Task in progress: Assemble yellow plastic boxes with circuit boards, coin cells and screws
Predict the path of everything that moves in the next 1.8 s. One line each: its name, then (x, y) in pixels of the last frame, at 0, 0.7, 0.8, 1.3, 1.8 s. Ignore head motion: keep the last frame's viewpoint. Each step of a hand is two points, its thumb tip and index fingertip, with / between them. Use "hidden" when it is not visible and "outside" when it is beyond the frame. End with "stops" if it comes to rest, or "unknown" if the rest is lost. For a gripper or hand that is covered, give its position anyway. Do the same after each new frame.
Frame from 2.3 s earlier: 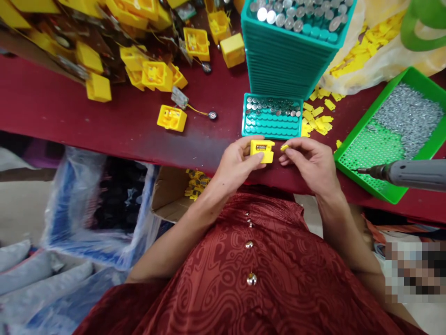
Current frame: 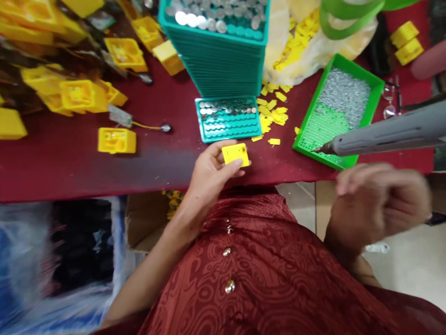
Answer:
yellow plastic box: (236, 154) (261, 158) (261, 158) (295, 169) (287, 160)
gray electric screwdriver: (390, 134) (424, 97) (422, 96) (415, 98) (401, 110)
left hand: (249, 158)/(237, 144) (275, 162)/(261, 147) (275, 161)/(261, 147) (288, 174)/(303, 166) (286, 168)/(296, 153)

